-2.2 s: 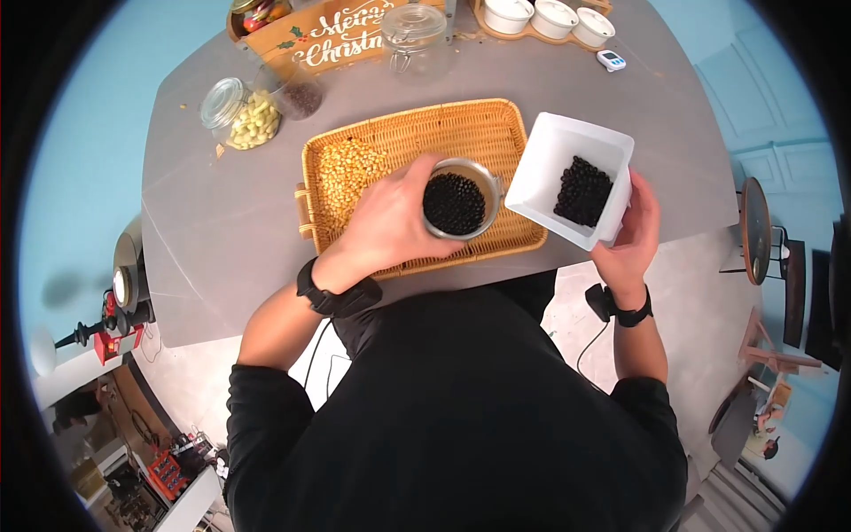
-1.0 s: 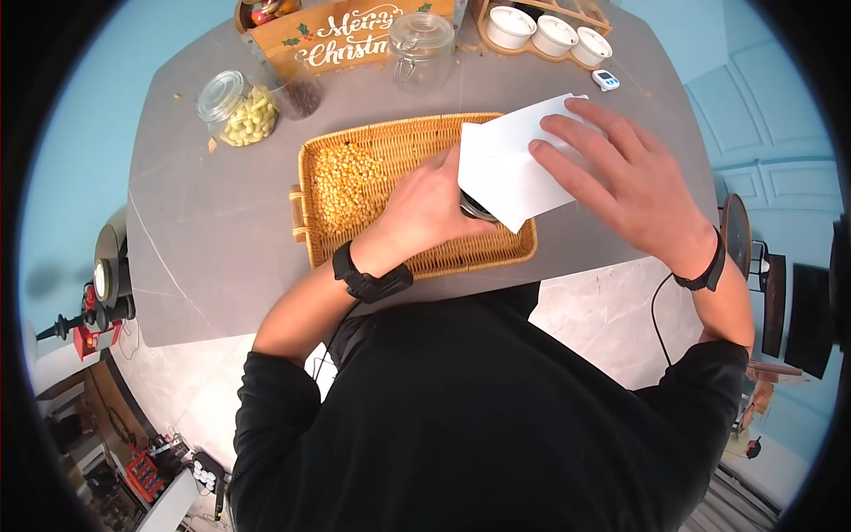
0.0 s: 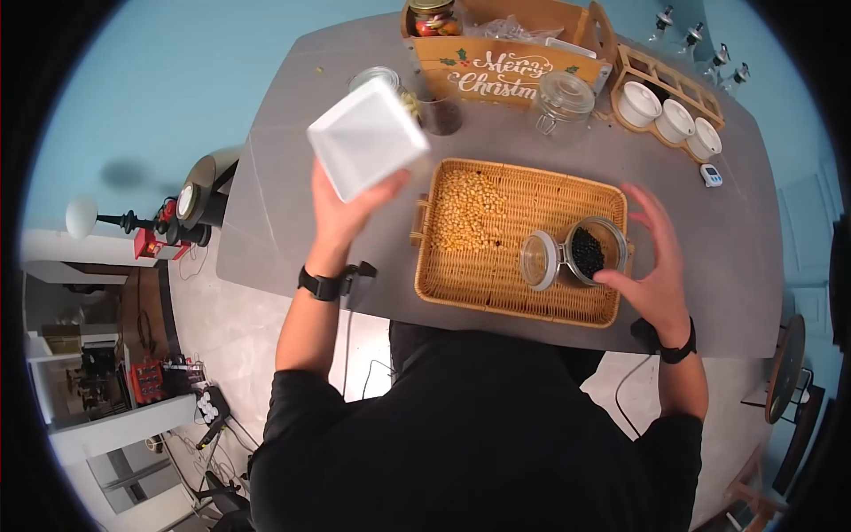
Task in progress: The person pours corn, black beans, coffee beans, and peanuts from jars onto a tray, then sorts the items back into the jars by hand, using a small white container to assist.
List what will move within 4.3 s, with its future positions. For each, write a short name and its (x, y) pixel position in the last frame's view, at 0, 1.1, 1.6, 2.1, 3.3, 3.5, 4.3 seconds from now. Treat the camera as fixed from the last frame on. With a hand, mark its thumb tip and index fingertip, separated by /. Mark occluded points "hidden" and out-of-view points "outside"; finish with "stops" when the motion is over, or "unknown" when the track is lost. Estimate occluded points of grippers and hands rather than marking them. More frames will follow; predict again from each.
small white square container: (370, 138) (376, 165) stops
clip-top glass jar of black beans: (590, 253) (588, 274) stops
left hand: (408, 182)/(372, 136) (515, 299)/(542, 239) (484, 239)/(488, 230) (493, 243)/(495, 240) (481, 175)/(488, 173) (479, 178)/(484, 175) (472, 179)/(485, 169)
right hand: (589, 281)/(630, 182) (568, 306)/(612, 248) stops

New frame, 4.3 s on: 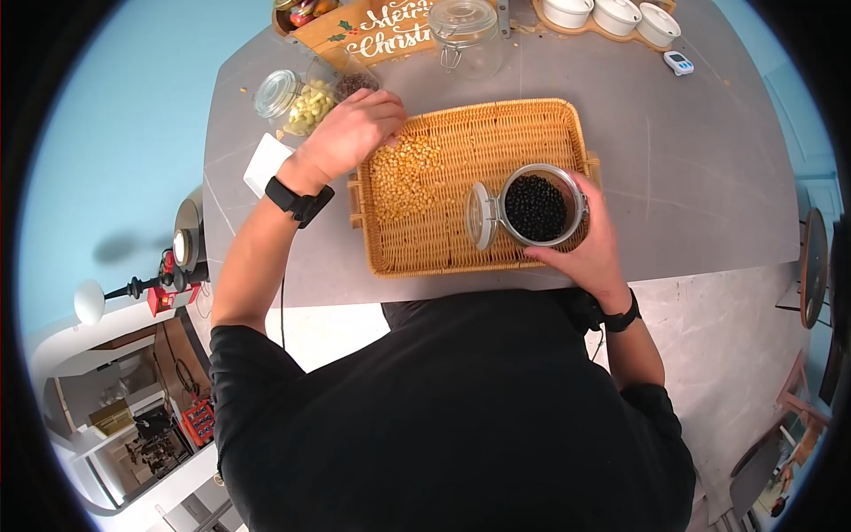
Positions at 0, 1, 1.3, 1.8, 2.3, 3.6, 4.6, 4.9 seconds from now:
clip-top glass jar of black beans: (539, 206) (536, 207) (540, 206) (545, 214) (556, 214) stops
left hand: (390, 142)/(398, 127) (480, 252)/(485, 178) (463, 236)/(472, 150) (550, 266)/(584, 172) (560, 253)/(585, 179) (571, 248)/(590, 209) (565, 240)/(594, 198) (565, 241)/(599, 198)
right hand: (525, 250)/(566, 172) (523, 250)/(564, 171) (524, 252)/(565, 168) (574, 235)/(585, 190) (584, 227)/(595, 207) (603, 211)/(600, 193) (594, 214)/(590, 199) (603, 212)/(597, 197)

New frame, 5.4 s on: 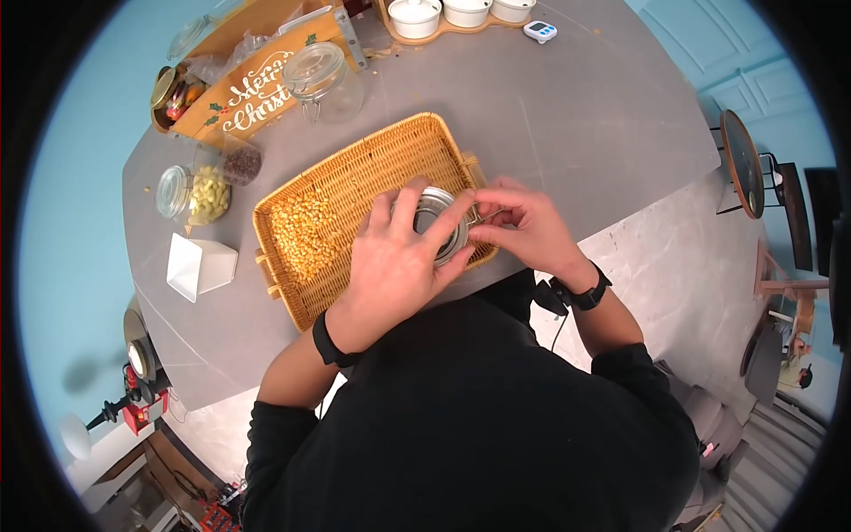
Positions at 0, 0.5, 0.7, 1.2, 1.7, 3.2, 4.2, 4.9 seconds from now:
clip-top glass jar of black beans: (437, 223) (438, 224) (438, 223) (438, 222) (441, 218) (266, 123) stops
empty clip-top glass jar: (323, 81) (323, 81) (323, 81) (323, 81) (323, 81) (323, 81) (333, 73) (424, 164)
left hand: (464, 247)/(472, 197) (465, 249)/(480, 194) (463, 252)/(474, 204) (459, 247)/(465, 210) (462, 249)/(463, 216) (277, 120)/(250, 82) (348, 272)/(360, 221) (318, 278)/(332, 253)
right hand: (472, 230)/(462, 199) (475, 230)/(468, 198) (473, 224)/(464, 198) (498, 188)/(467, 187) (490, 188)/(460, 191) (377, 119)/(398, 61) (321, 98)/(327, 57) (421, 208)/(426, 124)

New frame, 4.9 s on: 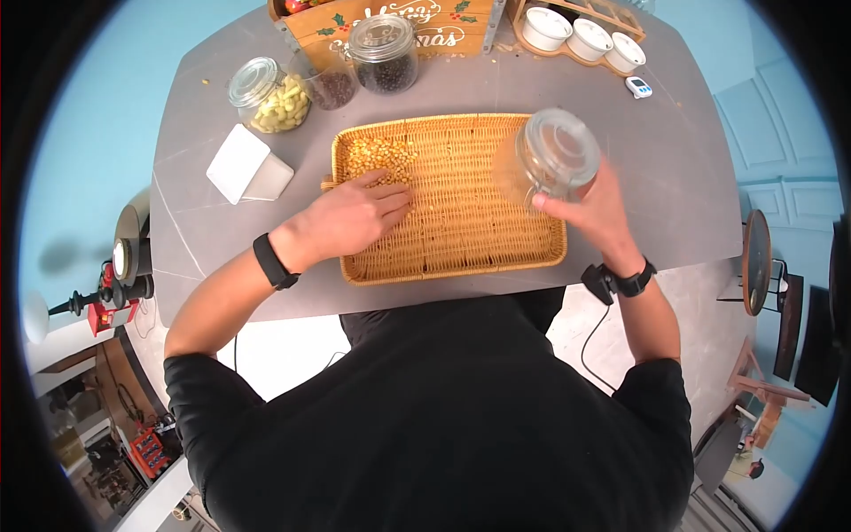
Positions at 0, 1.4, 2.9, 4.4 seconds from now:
small white square container: (250, 168) (246, 166) (334, 180) (450, 223)
empty clip-top glass jar: (549, 160) (501, 167) (519, 153) (509, 160)
left hand: (382, 227)/(406, 207) (270, 180)/(233, 136) (328, 225)/(330, 175) (376, 281)/(384, 251)
right hand: (532, 196)/(555, 127) (518, 177)/(508, 122) (560, 113)/(556, 128) (470, 262)/(481, 196)

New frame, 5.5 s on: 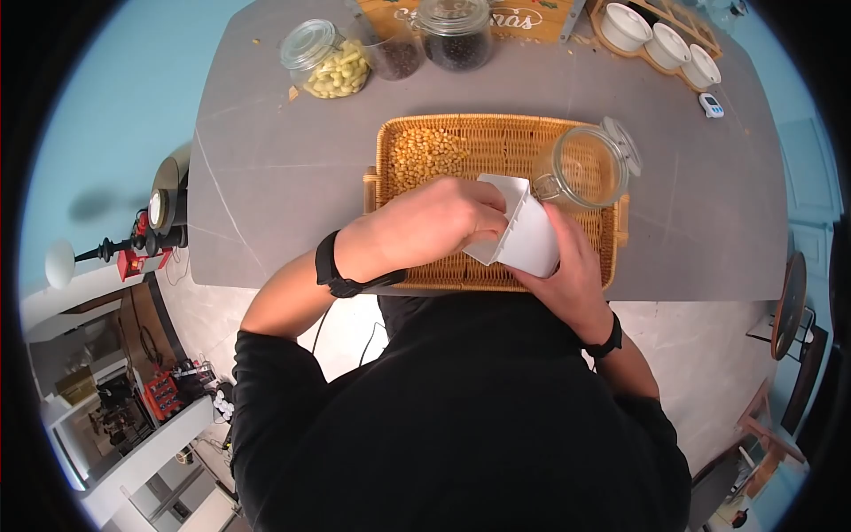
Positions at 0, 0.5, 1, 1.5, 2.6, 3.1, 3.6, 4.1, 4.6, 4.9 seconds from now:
small white square container: (515, 227) (505, 227) (504, 227) (506, 227) (508, 227) (508, 226) (507, 225) (514, 229) (515, 231) (539, 263)
left hand: (476, 230)/(500, 222) (432, 186)/(450, 153) (433, 184)/(453, 173) (450, 192)/(470, 161) (477, 219)/(489, 200) (428, 221)/(452, 174) (415, 187)/(431, 176) (480, 229)/(499, 218) (437, 236)/(463, 207) (416, 231)/(441, 203)
right hand: (513, 263)/(543, 202) (513, 266)/(544, 204) (514, 265)/(543, 204) (512, 264)/(545, 204) (513, 265)/(547, 204) (513, 267)/(547, 204) (512, 265)/(547, 203) (513, 265)/(547, 203) (518, 275)/(555, 210) (521, 295)/(552, 230)

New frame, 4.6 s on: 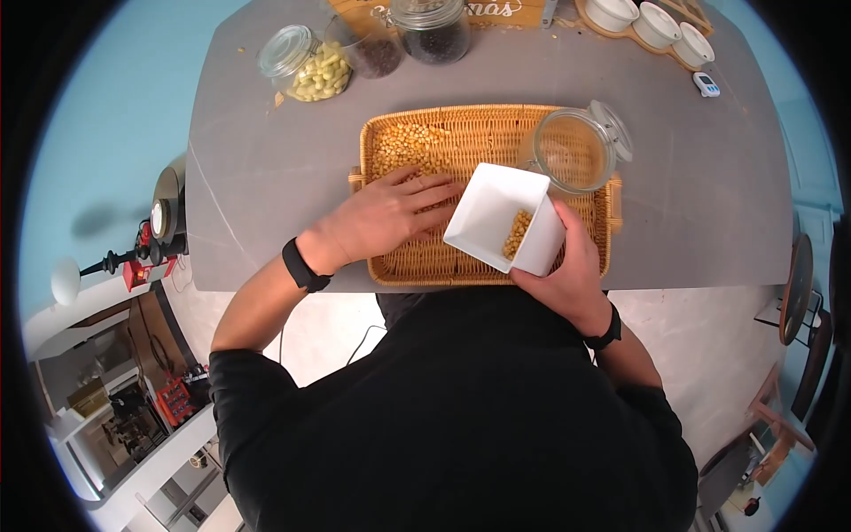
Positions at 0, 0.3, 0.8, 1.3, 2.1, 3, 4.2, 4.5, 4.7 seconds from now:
small white square container: (504, 222) (530, 254) (501, 232) (499, 220) stops
left hand: (426, 231)/(450, 201) (406, 228)/(428, 198) (397, 202)/(415, 183) (399, 165)/(418, 152) (463, 209)/(477, 193) (406, 194)/(435, 169) (440, 191)/(461, 167) (411, 206)/(439, 184) (401, 195)/(421, 182)
right hand: (510, 267)/(544, 199) (513, 287)/(543, 220) (508, 279)/(537, 206) (507, 267)/(541, 196) stops

